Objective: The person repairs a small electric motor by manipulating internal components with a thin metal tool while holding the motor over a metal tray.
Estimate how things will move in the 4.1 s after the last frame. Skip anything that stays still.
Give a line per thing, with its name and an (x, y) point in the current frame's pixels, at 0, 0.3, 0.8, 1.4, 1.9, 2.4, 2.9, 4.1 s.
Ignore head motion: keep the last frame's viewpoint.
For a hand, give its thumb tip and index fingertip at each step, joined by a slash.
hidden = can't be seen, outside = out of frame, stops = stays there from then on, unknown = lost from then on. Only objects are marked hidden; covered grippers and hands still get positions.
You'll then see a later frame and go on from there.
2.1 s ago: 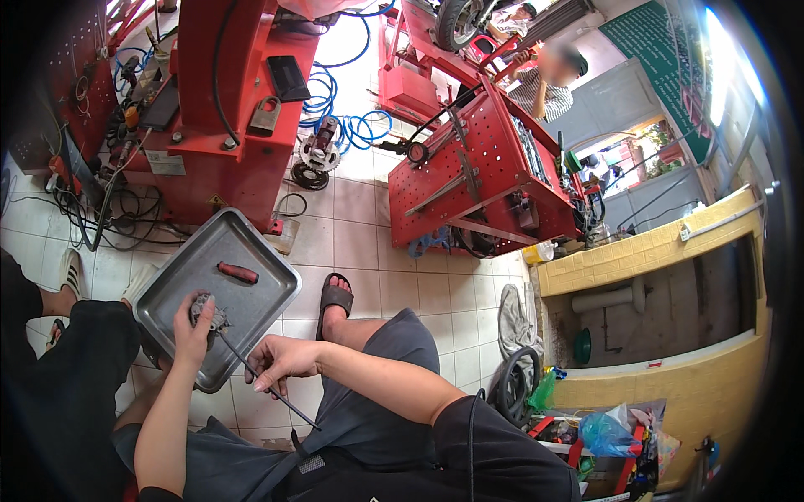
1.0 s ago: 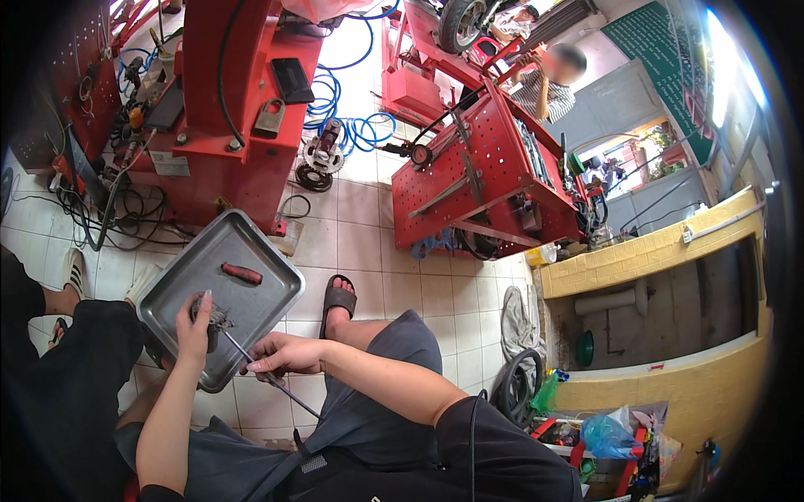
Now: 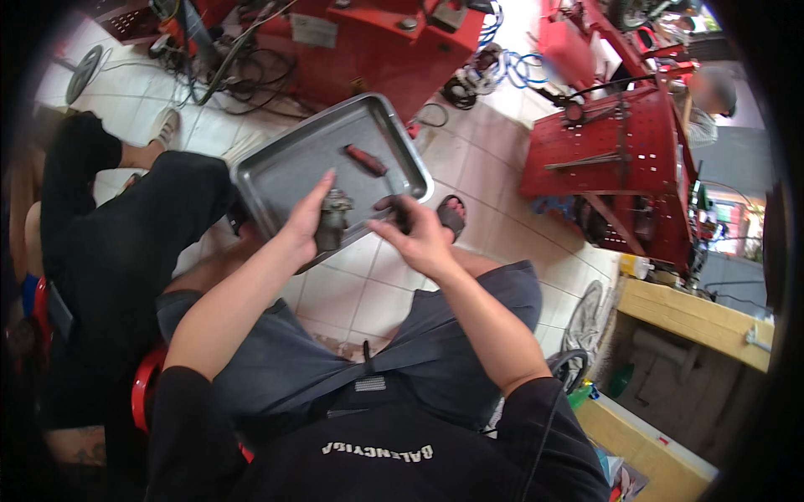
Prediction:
cylindrical metal motor housing: (330, 230) (334, 246) (334, 247) (337, 235) (317, 173) (302, 189) (296, 192) (304, 208)
gray metal motor end cap: (337, 202) (344, 220) (345, 222) (352, 219) (339, 181) (299, 160) (302, 162) (313, 187)
long thin metal screwdriver shaft: (400, 216) (373, 214) (361, 222) (376, 224) (372, 181) (362, 206) (357, 243) (352, 277)
left hand: (326, 174)/(339, 200) (340, 191)/(353, 211) (341, 190)/(345, 210) (345, 188)/(346, 201) (331, 159)/(331, 168) (281, 133)/(306, 154) (287, 135)/(311, 148) (299, 162)/(321, 162)
right hand: (368, 227)/(374, 213) (355, 240)/(363, 216) (351, 238)/(359, 226) (356, 229)/(359, 220) (348, 203)/(354, 197) (348, 213)/(356, 212) (356, 231)/(343, 239) (350, 274)/(332, 273)

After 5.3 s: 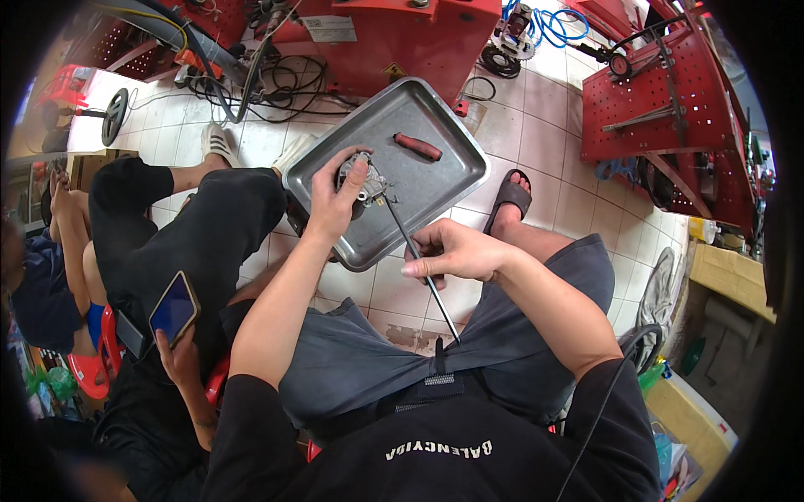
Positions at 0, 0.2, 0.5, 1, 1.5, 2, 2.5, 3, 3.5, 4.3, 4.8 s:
cylindrical metal motor housing: (356, 192) (357, 194) (360, 194) (353, 180) (358, 189) (367, 188) (381, 219) (386, 225) (362, 200) (374, 211) (380, 209)
gray metal motor end cap: (366, 179) (367, 181) (370, 181) (365, 178) (368, 178) (375, 181) (384, 190) (389, 196) (352, 174) (379, 182) (390, 193)
long thin metal screwdriver shaft: (421, 267) (415, 269) (424, 271) (430, 282) (420, 271) (422, 258) (433, 194) (426, 211) (428, 194) (428, 174) (413, 178)
left hand: (367, 163)/(372, 156) (371, 165)/(373, 156) (371, 165)/(373, 158) (361, 164)/(361, 155) (365, 164)/(366, 157) (381, 169)/(377, 160) (363, 158)/(395, 178) (367, 162)/(398, 183) (327, 149)/(362, 169) (359, 148)/(386, 171) (367, 168)/(386, 174)
right hand: (411, 275)/(401, 263) (413, 277)/(396, 267) (412, 278)/(403, 268) (411, 284)/(407, 270) (412, 273)/(399, 264) (421, 258)/(397, 244) (409, 222)/(421, 198) (410, 217)/(418, 202) (414, 199)/(425, 213) (399, 203)/(405, 166) (383, 216)/(402, 186)

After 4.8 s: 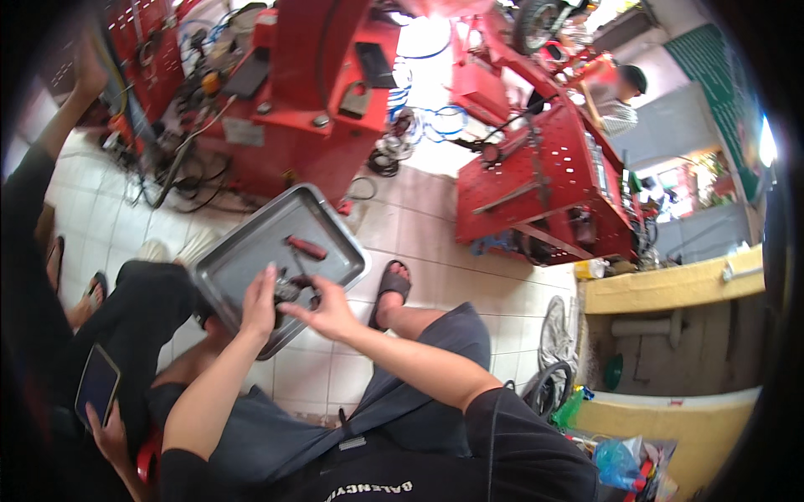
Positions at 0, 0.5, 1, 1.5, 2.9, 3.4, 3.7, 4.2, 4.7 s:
long thin metal screwdriver shaft: (306, 276) (313, 287) (314, 289) (310, 289) (312, 290) (317, 285) (320, 286) (321, 283) hidden
left hand: (267, 267)/(282, 273) (264, 266)/(281, 279) (270, 270)/(277, 282) (263, 267)/(275, 280) (265, 266)/(279, 281) (266, 263)/(280, 279) (263, 261)/(279, 275) (262, 257)/(281, 272) (298, 283)/(296, 265)
right hand: (283, 310)/(297, 283) (285, 308)/(296, 287) (289, 314)/(297, 294) (284, 315)/(294, 293) (286, 311)/(295, 291) (286, 308)/(297, 289) (285, 302)/(296, 283) (287, 302)/(298, 282) (299, 298)/(309, 276)

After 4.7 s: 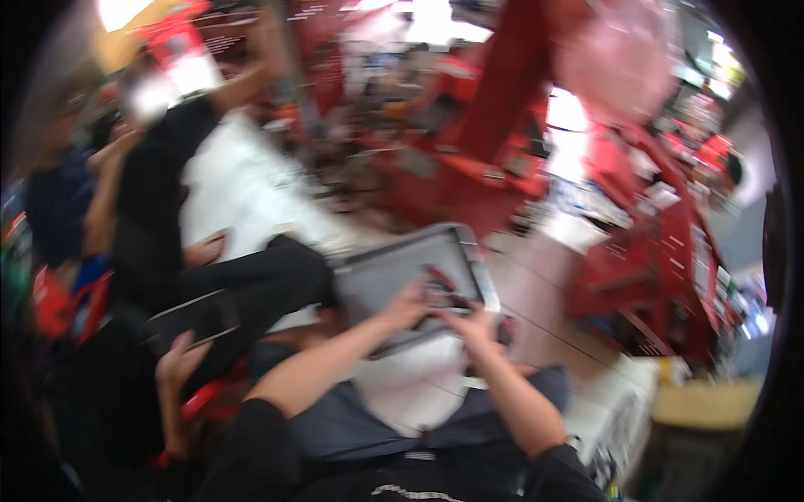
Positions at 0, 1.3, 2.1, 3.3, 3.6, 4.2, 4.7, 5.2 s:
cylindrical metal motor housing: hidden (426, 300) (406, 278) (387, 254) (418, 300) (420, 309) (438, 303) (421, 298)
gray metal motor end cap: hidden (438, 293) (500, 283) (385, 315) stops
motor armature with shaft: hidden hidden (408, 274) (388, 252) (429, 299) (423, 308) (443, 303) (429, 297)
long thin metal screwdriver shaft: hidden (470, 301) (504, 305) (436, 306) (468, 300) (443, 314) (471, 315) (453, 309)
left hand: (436, 301)/(435, 287) (433, 316)/(439, 272) (418, 293)/(412, 251) (408, 267)/(391, 229) (418, 306)/(440, 265) (424, 321)/(439, 274) (441, 322)/(457, 281) (422, 309)/(441, 271)
right hand: (433, 313)/(445, 299) (433, 318)/(447, 289) (513, 286)/(501, 286) (409, 310)/(418, 299) (435, 312)/(443, 295) (427, 313)/(432, 299) (452, 307)/(454, 298) (438, 305)/(443, 298)

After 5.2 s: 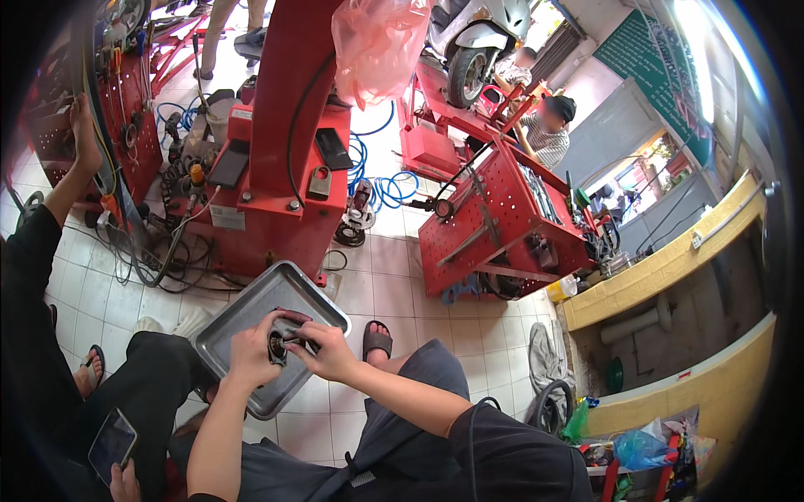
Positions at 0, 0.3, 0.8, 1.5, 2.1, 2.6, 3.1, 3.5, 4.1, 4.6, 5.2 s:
cylindrical metal motor housing: (276, 348) (280, 360) (285, 366) (291, 361) (240, 325) (232, 329) (231, 345) (233, 346) (241, 344) stops
motor armature with shaft: (283, 344) (286, 360) (289, 366) (300, 360) (346, 290) (313, 337) (298, 338) (296, 338) (297, 332) (295, 338) (292, 346)
long thin metal screwdriver shaft: (308, 345) (296, 362) (302, 365) (308, 369) (385, 292) (332, 332) (325, 354) (324, 353) (322, 359) stops
left hand: (282, 356)/(282, 316) (283, 364)/(289, 325) (288, 370)/(293, 336) (296, 365)/(299, 327) (253, 331)/(240, 297) (241, 324)/(225, 306) (238, 334)/(225, 318) (237, 332)/(230, 318) (245, 330)/(234, 318) stops
right hand: (294, 348)/(294, 339) (297, 366)/(303, 355) (297, 371)/(305, 364) (302, 363)/(316, 362) (367, 291)/(370, 311) (321, 330)/(329, 342) (311, 336)/(312, 351) (308, 337)/(313, 351) (307, 343)/(307, 350) (304, 348)/(308, 351) (302, 357)/(306, 359)

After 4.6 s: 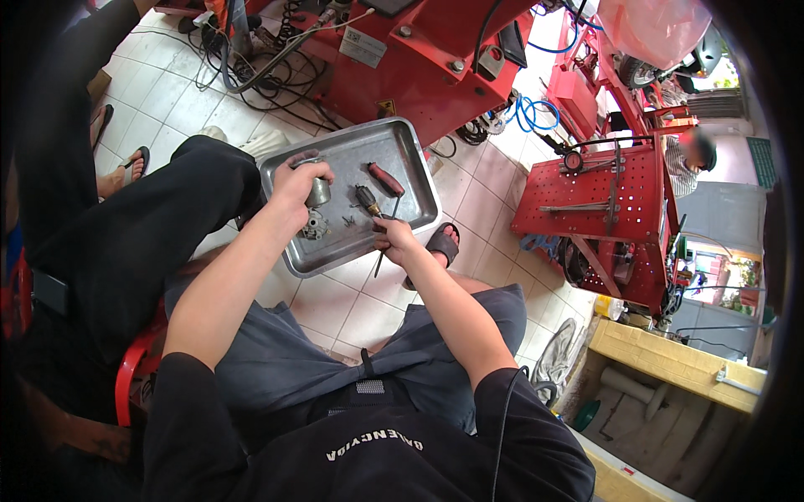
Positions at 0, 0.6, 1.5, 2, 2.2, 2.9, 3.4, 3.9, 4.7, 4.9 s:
cylindrical metal motor housing: (314, 183) (316, 186) (306, 192) (316, 193) (317, 188) (320, 194) (323, 199) (320, 194) (334, 201) (351, 202)
long thin metal screwdriver shaft: (387, 236) (386, 239) (348, 242) (361, 227) (406, 221) (755, 342) (545, 397) (455, 230) (399, 216) (395, 215)
left hand: (329, 172)/(319, 155) (330, 174)/(320, 156) (317, 180)/(317, 161) (328, 181)/(327, 168) (330, 178)/(329, 166) (332, 183)/(331, 171) (337, 184)/(334, 170) (334, 183)/(331, 168) (353, 196)/(350, 174) (361, 181)/(364, 180)
right hand: (375, 216)/(378, 220) (369, 224)/(371, 228) (341, 231)/(335, 226) (356, 219)/(350, 209) (425, 193)/(419, 180) (749, 346)/(752, 324) (544, 394)/(543, 387) (450, 227)/(448, 215) (385, 209)/(390, 206) (367, 236)/(387, 218)

